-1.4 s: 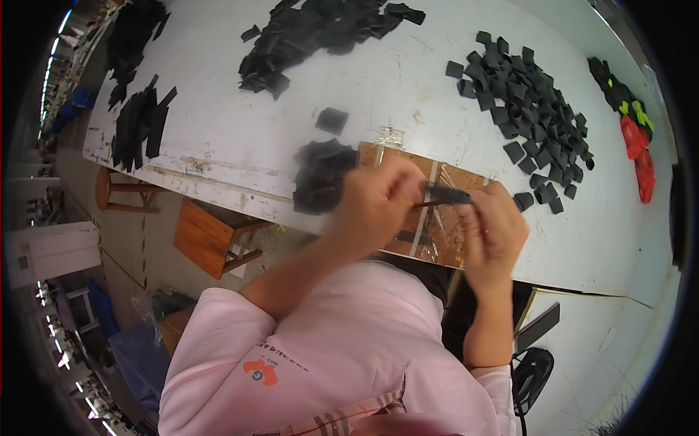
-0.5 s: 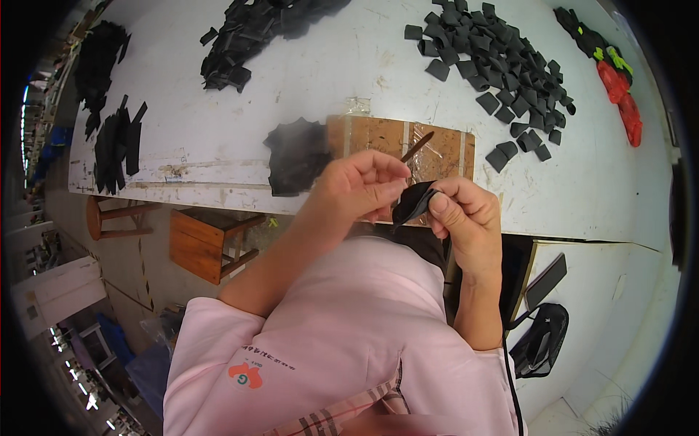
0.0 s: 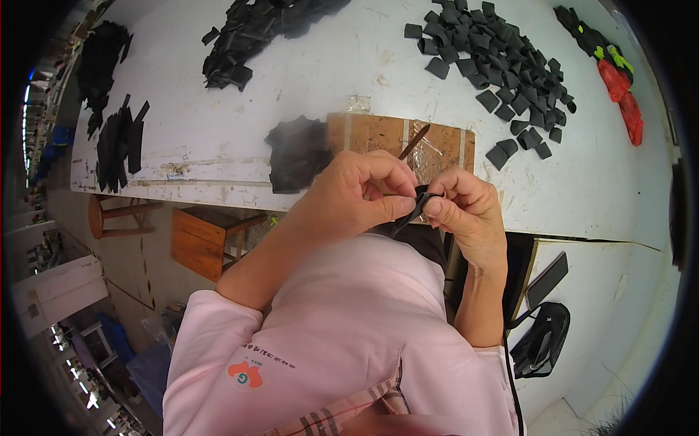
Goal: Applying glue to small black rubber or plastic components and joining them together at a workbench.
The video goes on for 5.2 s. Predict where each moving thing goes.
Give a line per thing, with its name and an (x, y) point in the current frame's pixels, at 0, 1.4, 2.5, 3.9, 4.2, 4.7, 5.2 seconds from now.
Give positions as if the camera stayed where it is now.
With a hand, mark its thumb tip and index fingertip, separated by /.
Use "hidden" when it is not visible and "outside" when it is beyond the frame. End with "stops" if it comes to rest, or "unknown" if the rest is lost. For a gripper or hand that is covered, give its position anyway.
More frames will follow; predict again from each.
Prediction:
small black fabric sleeve: (416, 207) (400, 159) (421, 145) (419, 140) (410, 138) (431, 129) (410, 134)
left hand: (406, 206)/(410, 200) (376, 154)/(378, 132) (403, 129)/(411, 118) (386, 148)/(379, 143) (373, 140)/(369, 142) (416, 138)/(415, 130) (402, 141)/(399, 137)
right hand: (426, 201)/(430, 200) (418, 160)/(416, 175) (393, 173)/(425, 131) (424, 176)/(430, 151) (417, 157)/(418, 141) (424, 154)/(427, 134) (415, 161)/(423, 147)

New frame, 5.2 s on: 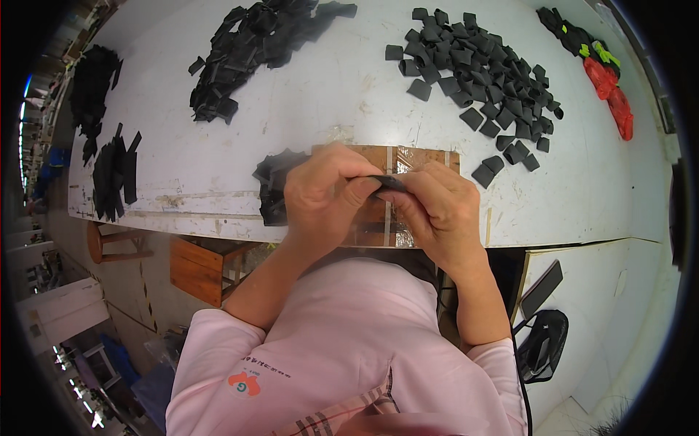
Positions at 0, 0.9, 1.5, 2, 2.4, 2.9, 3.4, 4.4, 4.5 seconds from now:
small black fabric sleeve: (382, 183) (473, 153) hidden hidden hidden hidden hidden hidden hidden
small black fabric sleeve: hidden hidden (320, 156) (393, 224) (394, 230) (394, 200) (391, 206) (383, 180) (381, 180)
left hand: (380, 181)/(377, 177) (359, 184)/(356, 179) (311, 165)/(311, 165) (370, 211)/(381, 205) (377, 221)/(379, 217) (379, 202)/(381, 200) (374, 203)/(377, 195) (367, 181)/(376, 167) (364, 181)/(375, 167)
right hand: (394, 198)/(402, 184) (477, 146)/(468, 136) (389, 225)/(390, 221) (408, 219)/(404, 217) (403, 224)/(403, 220) (396, 208)/(401, 201) (411, 196)/(401, 203) (404, 157)/(399, 181) (400, 156)/(396, 180)

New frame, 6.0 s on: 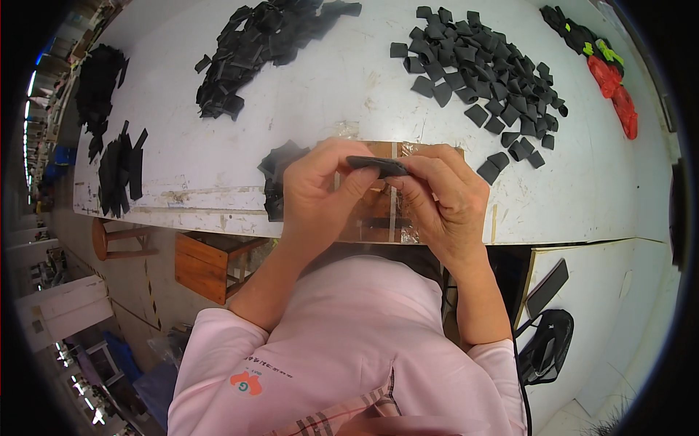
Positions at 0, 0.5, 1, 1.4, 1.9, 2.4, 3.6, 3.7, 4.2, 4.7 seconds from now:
small black fabric sleeve: (377, 166) (395, 163) (381, 164) (382, 173) (395, 163) hidden hidden hidden hidden hidden
small black fabric sleeve: hidden hidden hidden hidden hidden hidden (400, 210) (400, 202) (396, 172) (371, 157)
left hand: (368, 168)/(373, 162) (376, 172)/(386, 174) (369, 161)/(373, 139) (375, 168)/(375, 166) (354, 177)/(352, 183) (295, 154)/(290, 154) (380, 201)/(380, 186) (371, 181)/(379, 172) (376, 164)/(380, 146) (337, 150)/(349, 140)
right hand: (397, 178)/(402, 168) (404, 173)/(408, 165) (401, 176)/(406, 169) (396, 177)/(401, 169) (406, 171)/(413, 168) (473, 143)/(462, 146) (422, 194)/(411, 208) (421, 186)/(410, 205) (405, 154)/(399, 167) (398, 178)/(402, 155)

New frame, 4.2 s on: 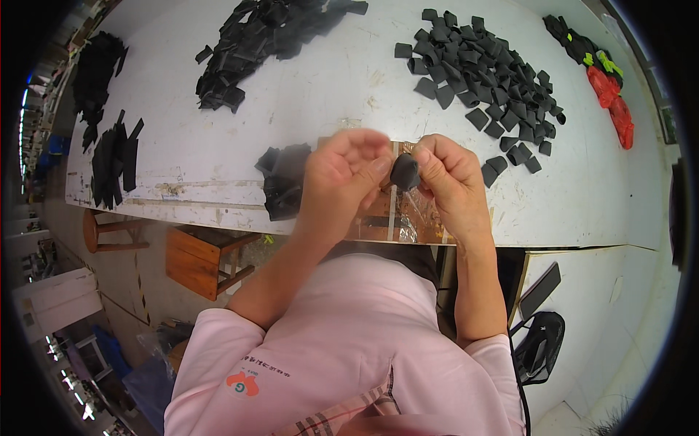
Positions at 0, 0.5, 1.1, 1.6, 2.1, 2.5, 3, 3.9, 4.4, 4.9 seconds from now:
small black fabric sleeve: (404, 172) (384, 156) (378, 163) (398, 169) (512, 65) hidden hidden hidden hidden hidden
small black fabric sleeve: hidden hidden hidden hidden hidden hidden (376, 227) (399, 204) (402, 200) (401, 193)
left hand: (384, 163)/(389, 145) (352, 146)/(364, 137) (348, 157)/(357, 154) (398, 171)/(399, 157) (282, 146)/(276, 136) (257, 160)/(254, 162) (358, 202)/(361, 196) (389, 210)/(386, 208) (389, 202)/(392, 185) (377, 185)/(388, 173)
right hand: (415, 154)/(407, 167) (407, 178)/(414, 155) (406, 175)/(413, 163) (407, 181)/(412, 168) (504, 111)/(482, 104) (400, 199)/(393, 202) (385, 202)/(381, 198) (406, 205)/(417, 191) (411, 196)/(414, 193) (421, 176)/(416, 195)

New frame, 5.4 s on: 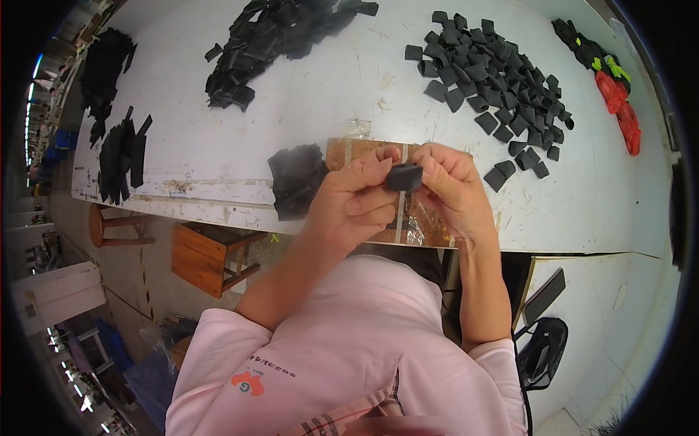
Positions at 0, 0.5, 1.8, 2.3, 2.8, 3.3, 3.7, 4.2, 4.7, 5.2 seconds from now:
small black fabric sleeve: (403, 178) (422, 183) (414, 172) hidden hidden hidden hidden hidden hidden hidden
small black fabric sleeve: hidden hidden hidden hidden (377, 210) (406, 220) (395, 199) (403, 208) (410, 189) (412, 178)
left hand: (380, 162)/(398, 151) (414, 176)/(417, 165) (417, 178)/(413, 169) (301, 161)/(285, 153) (359, 208)/(361, 204) (387, 214)/(388, 214) (392, 210)/(391, 207) (387, 200)/(392, 184) (386, 170)/(400, 158) (401, 163)/(405, 153)
right hand: (422, 158)/(418, 177) (407, 199)/(431, 167) (421, 180)/(423, 170) (501, 139)/(478, 136) (392, 197)/(373, 207) (416, 194)/(406, 203) (402, 214)/(409, 205) (421, 202)/(419, 208) (429, 159)/(418, 177) (399, 201)/(427, 167)

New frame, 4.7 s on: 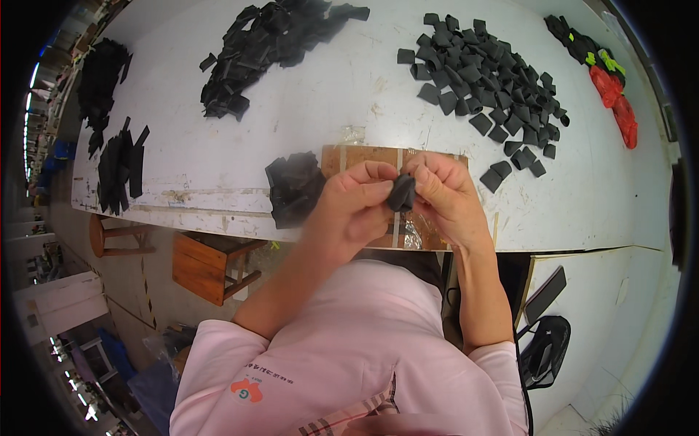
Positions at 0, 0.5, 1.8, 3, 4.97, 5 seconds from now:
small black fabric sleeve: (401, 193) (401, 182) (428, 175) hidden hidden hidden
small black fabric sleeve: hidden hidden hidden (371, 212) (392, 204) (392, 204)
left hand: (376, 175)/(390, 162) (389, 169)/(392, 158) (418, 176)/(412, 165) (347, 223)/(352, 218) (385, 211)/(385, 205) (384, 210)/(384, 205)
right hand: (417, 162)/(408, 181) (389, 206)/(415, 170) (422, 178)/(426, 170) (390, 203)/(373, 204) (405, 210)/(406, 204) (405, 210)/(406, 205)

